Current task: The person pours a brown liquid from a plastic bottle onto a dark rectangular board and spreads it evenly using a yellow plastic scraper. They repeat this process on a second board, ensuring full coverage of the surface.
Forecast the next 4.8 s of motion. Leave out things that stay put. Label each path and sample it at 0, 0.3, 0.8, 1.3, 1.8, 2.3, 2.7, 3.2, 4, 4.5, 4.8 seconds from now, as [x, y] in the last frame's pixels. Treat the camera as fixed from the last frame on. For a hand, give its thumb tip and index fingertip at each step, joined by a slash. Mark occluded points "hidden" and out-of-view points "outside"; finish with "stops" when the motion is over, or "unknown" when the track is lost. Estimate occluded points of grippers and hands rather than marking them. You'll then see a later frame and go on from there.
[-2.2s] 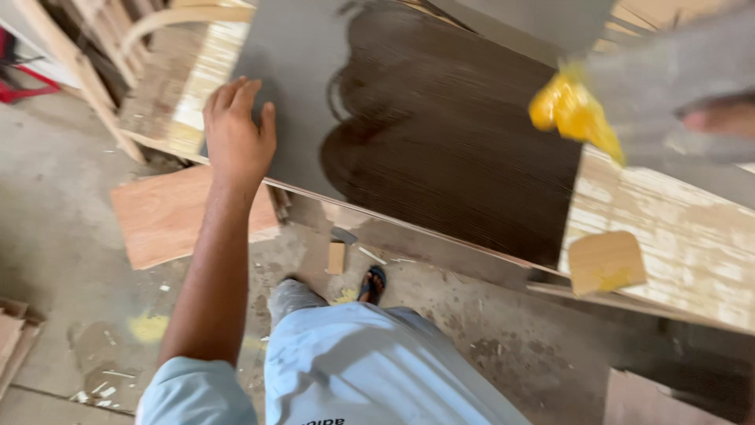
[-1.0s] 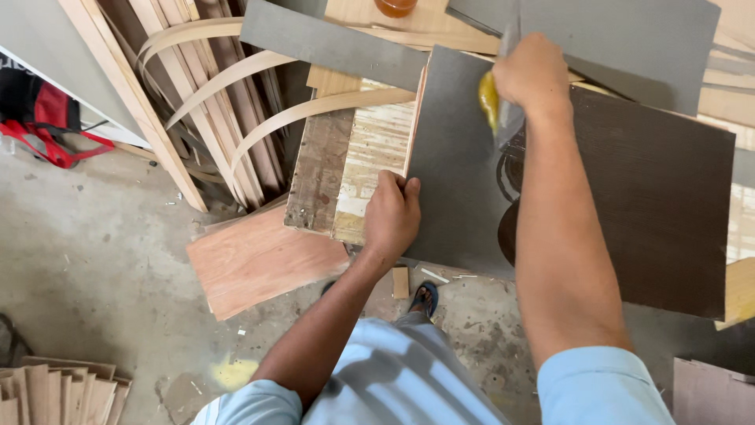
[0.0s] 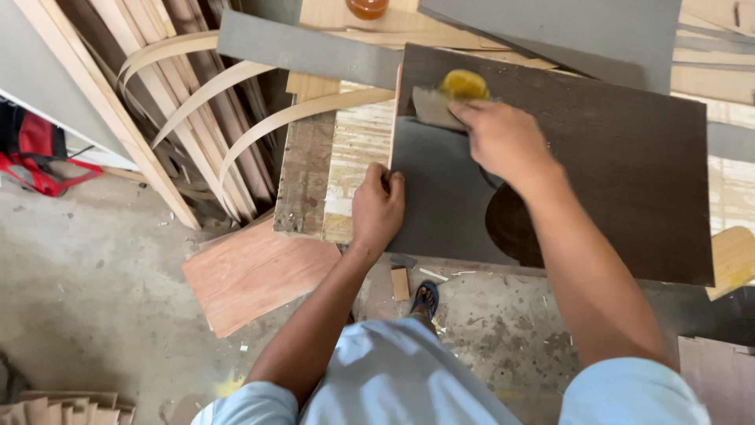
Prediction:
grey flat glue scraper: [442, 109] [477, 82] [489, 288] [526, 129] [428, 112] [479, 98] [467, 140] [399, 219] [604, 104] [564, 110] [545, 101]
dark rectangular laminate sheet: [552, 165] [558, 172] [550, 171] [547, 176] [537, 173] [535, 174] [544, 175] [547, 181] [554, 182] [566, 177] [563, 169]
left hand: [399, 183]/[392, 193] [398, 184]/[388, 199] [397, 187]/[389, 200] [392, 213]/[389, 221] [389, 234]/[389, 243] [393, 238]/[388, 248] [393, 238]/[386, 249] [365, 198]/[370, 200] [389, 194]/[389, 204] stops
right hand: [485, 136]/[466, 120] [525, 110]/[487, 87] [528, 311]/[501, 295] [535, 171]/[537, 170] [436, 120]/[434, 122] [504, 134]/[498, 137] [507, 164]/[476, 140] [438, 241]/[432, 243] [620, 140]/[621, 135] [610, 131]/[590, 111] [546, 100]/[563, 109]

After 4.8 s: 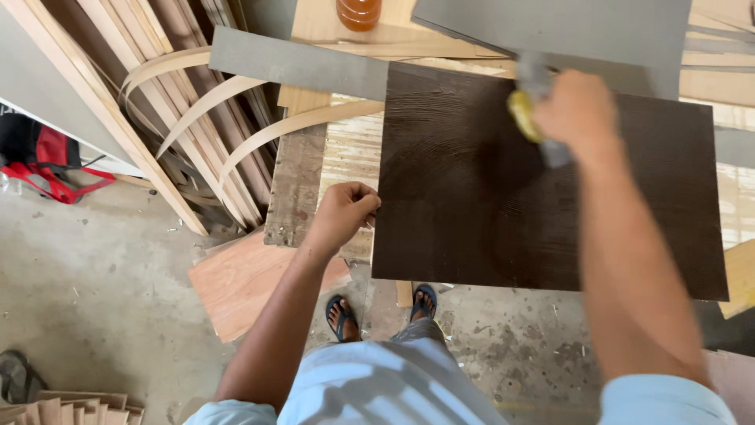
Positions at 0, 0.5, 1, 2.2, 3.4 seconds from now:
grey flat glue scraper: [538, 109] [372, 74] [519, 184] [491, 138] [387, 234]
dark rectangular laminate sheet: [550, 183] [540, 189] [548, 194] [547, 202] [547, 201]
left hand: [376, 207]/[379, 216] [377, 207]/[377, 217] [377, 207]/[379, 215] [376, 251]/[376, 256] [338, 240]/[344, 237]
right hand: [539, 108]/[557, 117] [393, 77]/[382, 72] [561, 212]/[536, 182] [484, 162]/[483, 149] [408, 293]/[410, 290]

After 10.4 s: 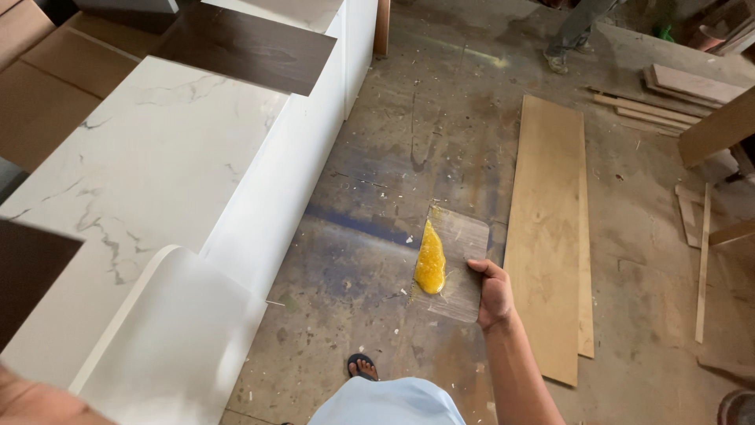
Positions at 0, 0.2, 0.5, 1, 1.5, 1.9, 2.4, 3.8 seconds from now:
grey flat glue scraper: [452, 264] [473, 255] [478, 243] [456, 189] [446, 164] [444, 154] [446, 142] [289, 298]
dark rectangular laminate sheet: hidden [77, 220] [114, 190] [125, 171] [138, 166] [151, 154] [165, 169] [165, 169]
right hand: [468, 268]/[457, 266] [492, 260]/[480, 256] [497, 246]/[488, 244] [474, 191]/[467, 188] [463, 162]/[455, 160] [459, 156]/[453, 154] [462, 143]/[450, 145] [309, 288]/[297, 287]

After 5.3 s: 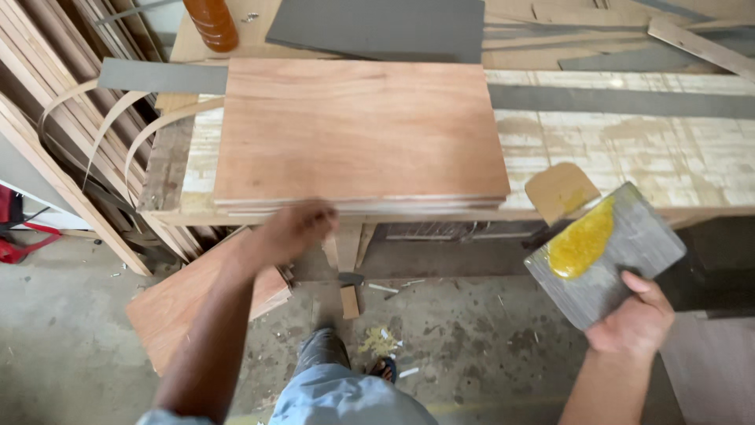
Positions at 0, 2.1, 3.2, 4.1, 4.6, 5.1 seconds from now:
grey flat glue scraper: [604, 255] hidden [457, 171] [468, 180] [459, 230] [455, 93]
grey rectangular laminate sheet: [380, 24] outside [357, 133] [360, 135] [352, 136] [353, 138]
left hand: [334, 226]/[338, 230] outside [384, 217]/[386, 182] stops

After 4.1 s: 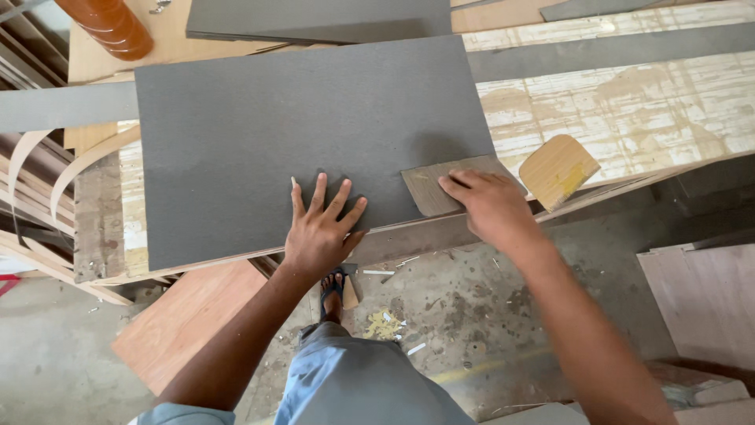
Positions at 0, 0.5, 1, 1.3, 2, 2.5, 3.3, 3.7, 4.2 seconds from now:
grey flat glue scraper: [454, 185] [453, 253] [423, 75] [417, 62] [416, 53] [417, 52] [444, 133] [379, 59] [371, 64]
grey rectangular laminate sheet: [319, 148] [308, 148] [309, 145] [301, 147] [312, 143] [313, 145] [308, 149] stops
left hand: [363, 236]/[365, 209] [360, 239]/[364, 209] [363, 239]/[365, 206] [373, 236]/[364, 205] [378, 233]/[365, 201] [374, 235]/[366, 202] stops
right hand: [477, 211]/[451, 193] [496, 262]/[465, 256] [436, 99]/[413, 75] [433, 88]/[407, 62] [452, 74]/[418, 56] [466, 74]/[431, 57] [478, 150]/[445, 128] [396, 77]/[374, 58] [414, 84]/[387, 71]

